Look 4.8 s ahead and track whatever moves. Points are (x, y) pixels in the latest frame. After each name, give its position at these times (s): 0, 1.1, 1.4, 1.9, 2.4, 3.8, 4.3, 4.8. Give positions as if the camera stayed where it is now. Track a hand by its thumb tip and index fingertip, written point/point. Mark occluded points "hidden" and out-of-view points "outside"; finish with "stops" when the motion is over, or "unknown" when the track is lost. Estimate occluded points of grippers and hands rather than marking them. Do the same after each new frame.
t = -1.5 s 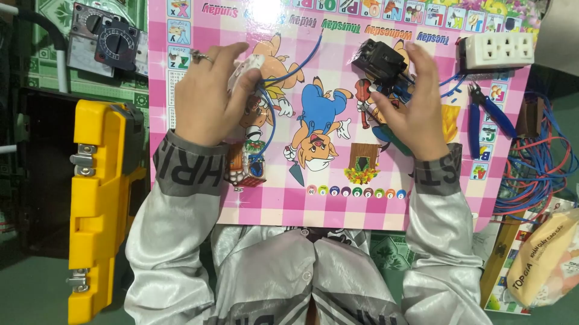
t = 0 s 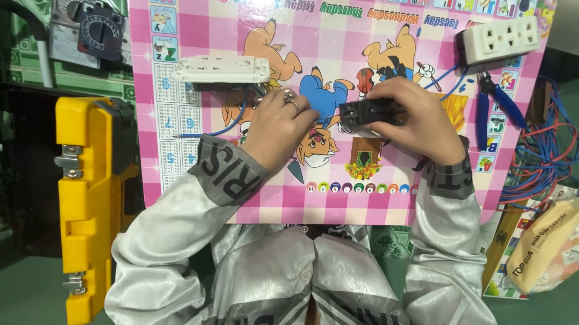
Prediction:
black circuit breaker: (369, 112) (362, 124) (361, 125) (360, 126) (357, 123) (347, 125) stops
green-handled screwdriver: hidden hidden hidden hidden hidden (423, 131) (384, 126) (378, 115)
left hand: (318, 116)/(316, 112) (317, 118)/(324, 116) (318, 119)/(324, 117) (321, 121)/(327, 119) (324, 119)/(318, 119) (317, 123)/(313, 115) (318, 119)/(315, 116) (320, 121)/(317, 113)
right hand: (371, 125)/(369, 97) (362, 135)/(360, 109) (362, 134)/(360, 110) (360, 136)/(358, 111) (359, 136)/(358, 112) (429, 141)/(431, 124) (381, 128)/(381, 119) (366, 112)/(367, 113)

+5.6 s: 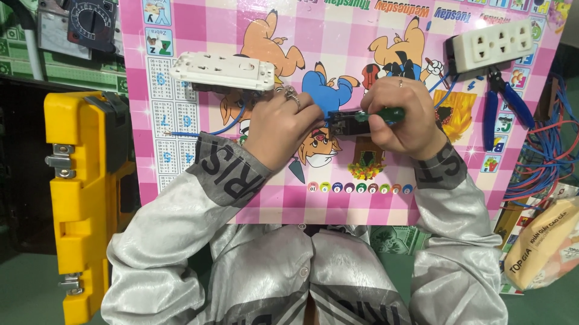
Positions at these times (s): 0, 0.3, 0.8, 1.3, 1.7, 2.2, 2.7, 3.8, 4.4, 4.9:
black circuit breaker: (352, 123) (352, 123) (352, 123) (352, 123) (352, 123) (347, 128) (351, 127) (344, 129) stops
green-handled screwdriver: (382, 115) (381, 119) (373, 125) (366, 130) (373, 129) (374, 127) (394, 134) (369, 122) (369, 132) (357, 122)
left hand: (323, 118)/(318, 114) (324, 117)/(317, 114) (324, 117)/(318, 114) (321, 119)/(315, 114) (318, 121)/(315, 117) (326, 153)/(338, 108) (330, 141)/(337, 110) (327, 140)/(336, 111) (330, 136)/(336, 113) (328, 141)/(333, 112)
right hand: (372, 112)/(370, 106) (373, 116)/(370, 110) (361, 124)/(357, 115) (348, 135)/(357, 122) (361, 137)/(367, 122) (362, 136)/(368, 124) (382, 137)/(388, 124) (348, 116)/(368, 115) (357, 136)/(349, 128) (334, 130)/(346, 96)

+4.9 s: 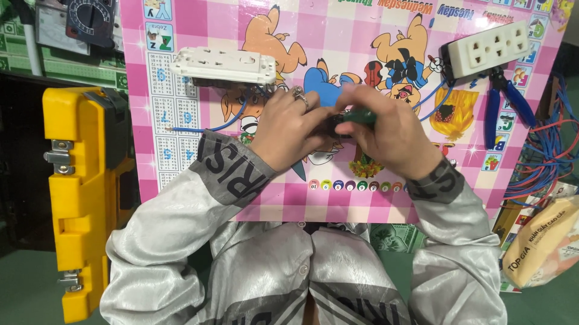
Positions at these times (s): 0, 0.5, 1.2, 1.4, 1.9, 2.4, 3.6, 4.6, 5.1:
green-handled screwdriver: (358, 117) (356, 121) (382, 121) (368, 115) (371, 113) (373, 115) (374, 123) (356, 130) (434, 123)
right hand: (335, 125)/(348, 91) (382, 135)/(365, 116) (381, 135)/(366, 125) (350, 128)/(360, 107) (389, 127)/(364, 87) (354, 127)/(352, 111) (380, 137)/(364, 117) (339, 128)/(356, 127) (424, 117)/(430, 105)

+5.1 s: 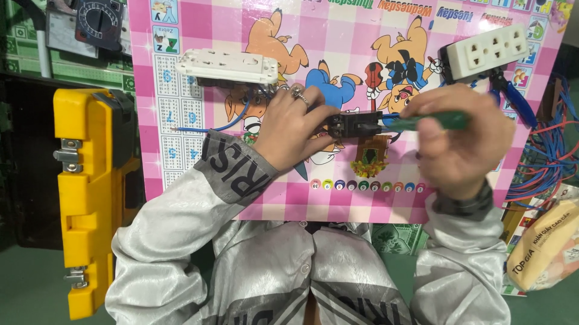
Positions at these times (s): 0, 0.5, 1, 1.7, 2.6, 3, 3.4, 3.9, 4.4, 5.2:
black circuit breaker: (354, 125) (352, 126) (347, 127) (347, 126) (347, 127) (345, 128) (341, 127) (339, 128) (339, 127) (350, 128)
green-handled screwdriver: (434, 121) (386, 108) (371, 123) (380, 119) (381, 146) (382, 143) (374, 137) (369, 133) (359, 140) (399, 146)
right hand: (424, 115)/(431, 104) (374, 115)/(380, 99) (363, 132)/(360, 112) (359, 114)/(376, 108) (363, 144)/(373, 148) (366, 142)/(377, 147) (361, 137)/(366, 131) (345, 134)/(355, 125) (337, 134)/(347, 127) (393, 146)/(391, 136)

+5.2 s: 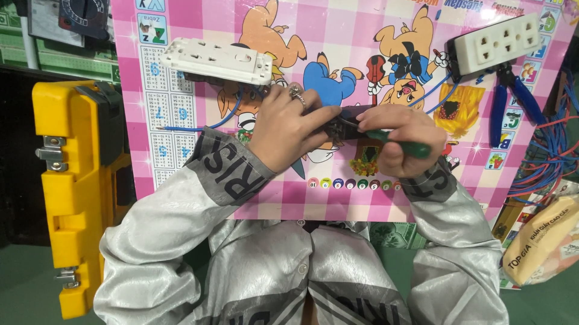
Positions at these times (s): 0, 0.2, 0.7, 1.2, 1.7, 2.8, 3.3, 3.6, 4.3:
white socket faceplate with blue wires: (217, 61) (217, 61) (217, 61) (217, 61) (217, 61) (220, 61) (201, 49) (209, 57) (207, 57)
black circuit breaker: (348, 123) (345, 123) (341, 120) (335, 118) (338, 118) (353, 118) (362, 94) (356, 102) (357, 103)
green-handled screwdriver: (400, 144) (387, 148) (373, 147) (370, 124) (376, 130) (394, 124) (409, 107) (399, 115) (402, 113)
left hand: (325, 127)/(337, 110) (326, 126)/(338, 110) (326, 126)/(336, 109) (324, 122)/(332, 104) (326, 123)/(330, 104) (233, 118)/(241, 117) (259, 91)/(261, 99) (263, 109)/(266, 118) (237, 134)/(252, 140)
right hand: (393, 145)/(391, 134) (373, 150)/(374, 143) (354, 149)/(359, 138) (347, 121)/(355, 115) (360, 125)/(361, 118) (363, 133)/(388, 127) (368, 110)/(400, 120) (361, 118)/(393, 126) (365, 117)/(392, 124)

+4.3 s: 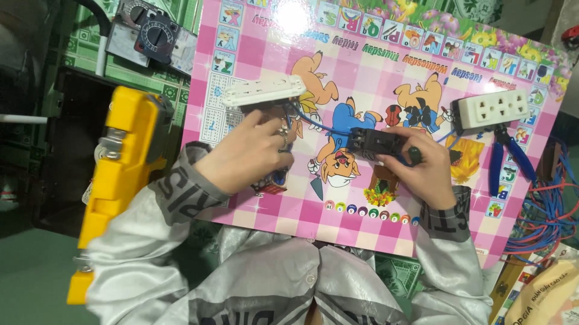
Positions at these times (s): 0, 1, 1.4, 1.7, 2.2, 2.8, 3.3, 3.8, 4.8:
white socket faceplate with blue wires: (263, 93) (270, 75) stops
green-handled screwdriver: (413, 155) (420, 155) (423, 154) (426, 151) (427, 151) (429, 150) (425, 147) (447, 160) (364, 185)
left hand: (274, 154)/(285, 160) (328, 139)/(329, 144) (330, 139)/(332, 142) (329, 138)/(332, 142) (329, 139)/(336, 141) (327, 140)/(337, 139) (326, 155)/(330, 152) (332, 156)/(339, 152) (334, 156)/(337, 151)
right hand: (380, 155)/(404, 163) (384, 157)/(414, 164) (390, 159)/(417, 165) (392, 159)/(419, 165) (393, 160)/(423, 167) (393, 159)/(424, 166) (393, 161)/(421, 158) (402, 156)/(435, 158) (349, 161)/(357, 179)

